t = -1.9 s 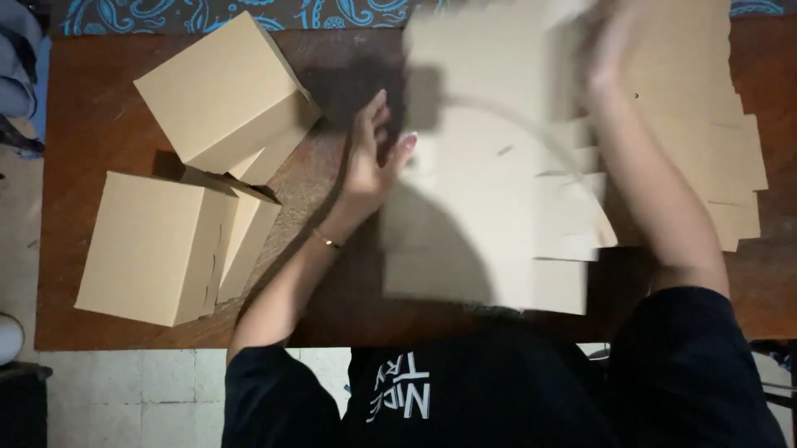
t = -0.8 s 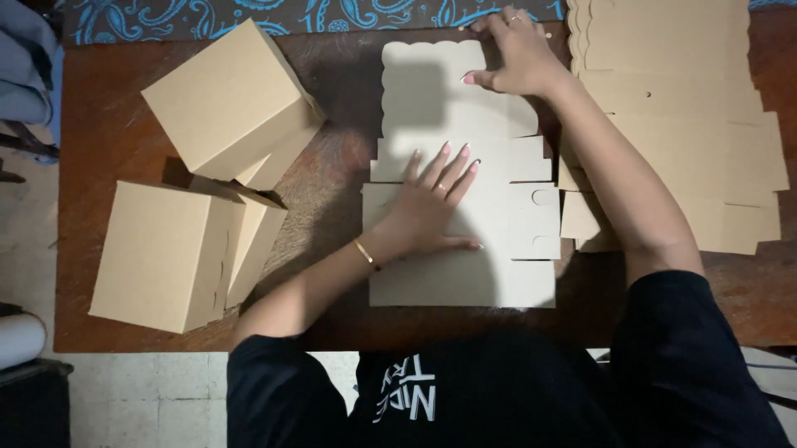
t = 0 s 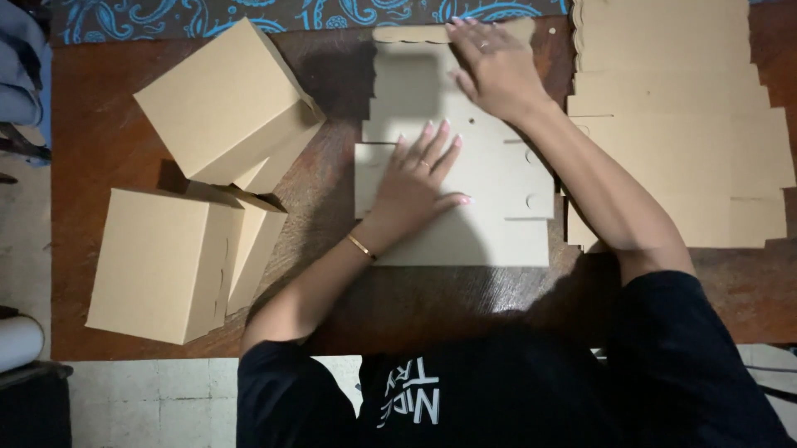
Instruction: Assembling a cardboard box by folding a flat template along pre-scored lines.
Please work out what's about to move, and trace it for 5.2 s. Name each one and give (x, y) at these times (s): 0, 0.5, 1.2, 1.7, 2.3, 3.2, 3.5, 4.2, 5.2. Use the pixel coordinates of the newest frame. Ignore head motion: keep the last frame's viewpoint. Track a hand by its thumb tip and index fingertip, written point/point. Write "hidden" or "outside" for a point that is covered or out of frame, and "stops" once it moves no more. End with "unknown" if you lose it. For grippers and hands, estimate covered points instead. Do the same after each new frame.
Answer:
flat cardboard box template with scalloped edge: (456, 143) (455, 141) (466, 141) (466, 142) (463, 143) (459, 132) (456, 129) (456, 124) (453, 105)
left hand: (470, 203)/(458, 141) (470, 195)/(460, 138) (475, 223)/(471, 164) (488, 251)/(476, 165) (486, 262)/(491, 214) (471, 210)/(473, 157) (460, 202)/(460, 151) (425, 156)/(424, 131) (335, 120)/(383, 114)
right hand: (452, 70)/(451, 27) (448, 85)/(446, 38) (457, 86)/(464, 31) (452, 95)/(465, 37) (455, 119)/(457, 53) (453, 118)/(455, 52) (465, 228)/(442, 133) (488, 216)/(449, 144) (511, 102)/(504, 102)

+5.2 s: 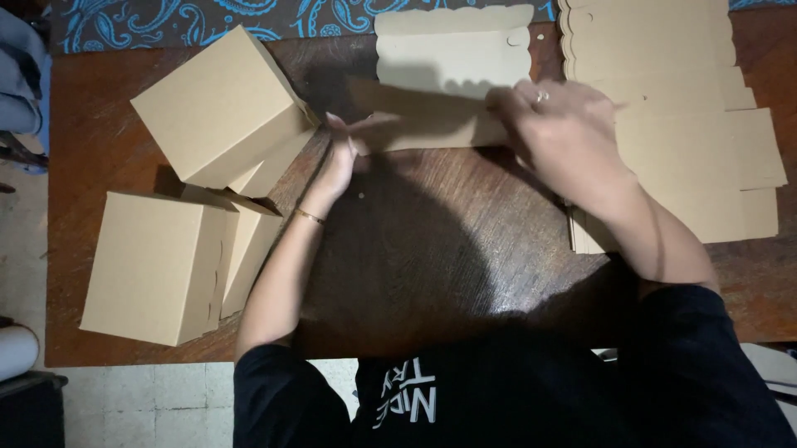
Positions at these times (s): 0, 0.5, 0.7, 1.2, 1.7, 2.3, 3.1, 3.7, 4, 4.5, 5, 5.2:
flat cardboard box template with scalloped edge: (448, 106) (453, 86) (459, 85) (456, 86) (468, 86) (459, 125) (462, 137) (464, 151) (466, 151) (464, 150) (458, 138) (460, 134)
left hand: (332, 122)/(380, 117) (396, 132)/(354, 90) (401, 133)/(345, 86) (401, 132)/(353, 79) (364, 131)/(353, 98) (408, 131)/(413, 140) (428, 182)/(452, 169) (443, 191)/(436, 153) (443, 192)/(434, 167) (442, 190)/(438, 157) (444, 217)/(433, 125) (441, 216)/(438, 137)
right hand: (506, 101)/(498, 101) (446, 90)/(491, 14) (442, 100)/(466, 31) (438, 111)/(445, 51) outside (551, 13)/(543, 19) (530, 45)/(542, 32) (517, 50)/(505, 76) (459, 107)/(452, 76) (440, 158)/(436, 83) (538, 21)/(538, 24) (560, 11)/(544, 15)

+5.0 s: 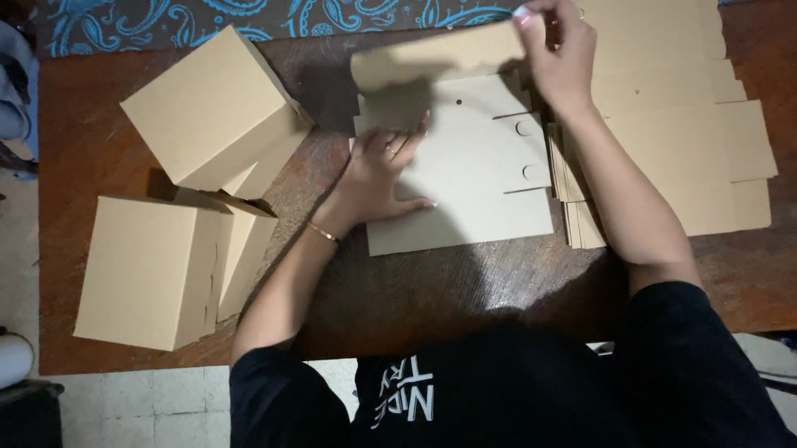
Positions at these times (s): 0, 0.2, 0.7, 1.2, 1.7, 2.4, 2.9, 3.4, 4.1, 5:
flat cardboard box template with scalloped edge: (448, 134) (451, 130) (451, 128) (444, 156) (441, 161) (453, 164) stops
left hand: (436, 214)/(423, 121) (433, 213)/(428, 133) (426, 188)/(421, 136) (398, 134)/(355, 87) (404, 81)/(353, 32) (391, 86)/(374, 27) (375, 88)/(390, 35) (414, 92)/(405, 48) stops
right hand: (525, 16)/(526, 18) (546, 6)/(531, 10) (501, 45)/(515, 25) (494, 82)/(519, 36) (487, 62)/(517, 33) (505, 56)/(510, 11) (510, 53)/(504, 12) (470, 75)/(474, 30) (468, 74)/(474, 31) (479, 67)/(482, 24)

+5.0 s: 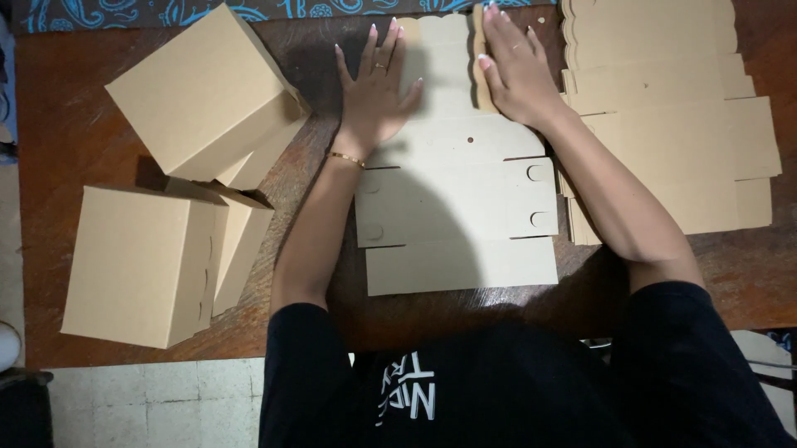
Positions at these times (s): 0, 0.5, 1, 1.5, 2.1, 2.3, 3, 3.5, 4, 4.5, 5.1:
flat cardboard box template with scalloped edge: (455, 158) (454, 159) (456, 162) (455, 160) (454, 159) (454, 160) (455, 157) (452, 130) stops
left hand: (421, 81)/(402, 32) (390, 41)/(367, 7) (449, 90)/(401, 32) (454, 102)/(414, 41) (454, 102)/(415, 43) (454, 102)/(415, 43) (444, 87)/(427, 32) (448, 91)/(407, 16) (449, 103)/(418, 41) stops
right hand: (484, 57)/(488, 11) (477, 64)/(479, 20) (474, 67)/(477, 24) (473, 66)/(476, 23) (474, 68)/(476, 24) (474, 67)/(476, 24) (479, 69)/(478, 20) (484, 46)/(494, 2) (478, 70)/(483, 24) (500, 42)/(527, 38) (474, 107)/(509, 85)

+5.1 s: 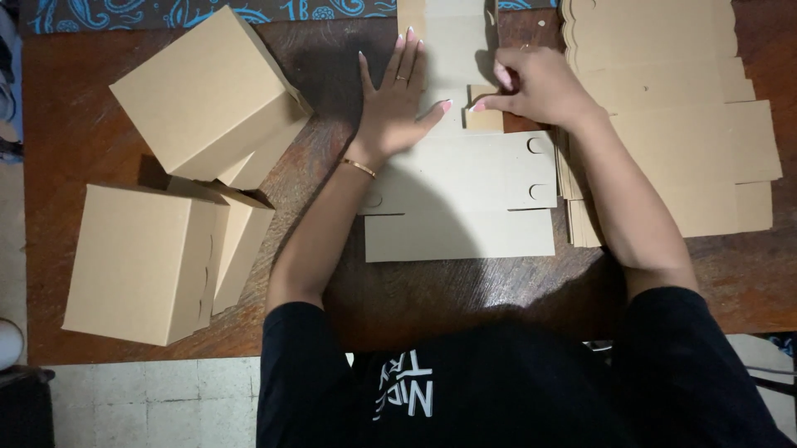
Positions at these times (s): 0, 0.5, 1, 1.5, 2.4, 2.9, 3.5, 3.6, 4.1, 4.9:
left hand: (450, 103)/(424, 44) (449, 104)/(423, 44) (415, 85)/(377, 64) (417, 93)/(415, 52) (436, 102)/(421, 51) (443, 108)/(421, 49) (444, 109)/(423, 47) (445, 108)/(422, 48) (445, 107)/(422, 47) (371, 127)/(360, 137)
right hand: (475, 108)/(510, 86) (465, 98)/(487, 26) (463, 92)/(477, 37) (462, 92)/(477, 38) (464, 102)/(488, 36) (495, 129)/(531, 108) (525, 137)/(528, 104) (506, 145)/(525, 98) (468, 167)/(477, 115) (466, 168)/(474, 118)

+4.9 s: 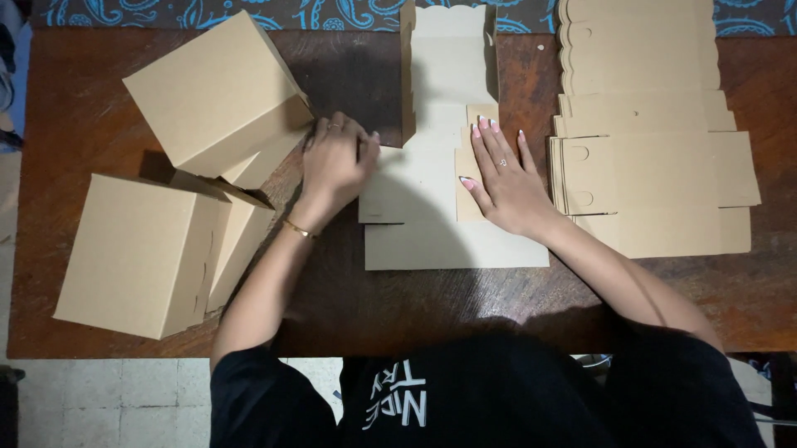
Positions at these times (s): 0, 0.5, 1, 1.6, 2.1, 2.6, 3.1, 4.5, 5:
left hand: (374, 138)/(362, 147) (415, 158)/(399, 111) (432, 178)/(422, 128) (438, 185)/(425, 139) (448, 199)/(430, 143) (449, 200)/(431, 143) (448, 201)/(430, 143) (388, 237)/(406, 135) (386, 242)/(402, 140)
right hand: (464, 182)/(474, 134) (462, 182)/(473, 135) (463, 183)/(473, 135) (465, 181)/(474, 135) (462, 185)/(470, 136) (469, 190)/(468, 143) (516, 228)/(481, 159) (464, 241)/(469, 155) (466, 240)/(470, 155)

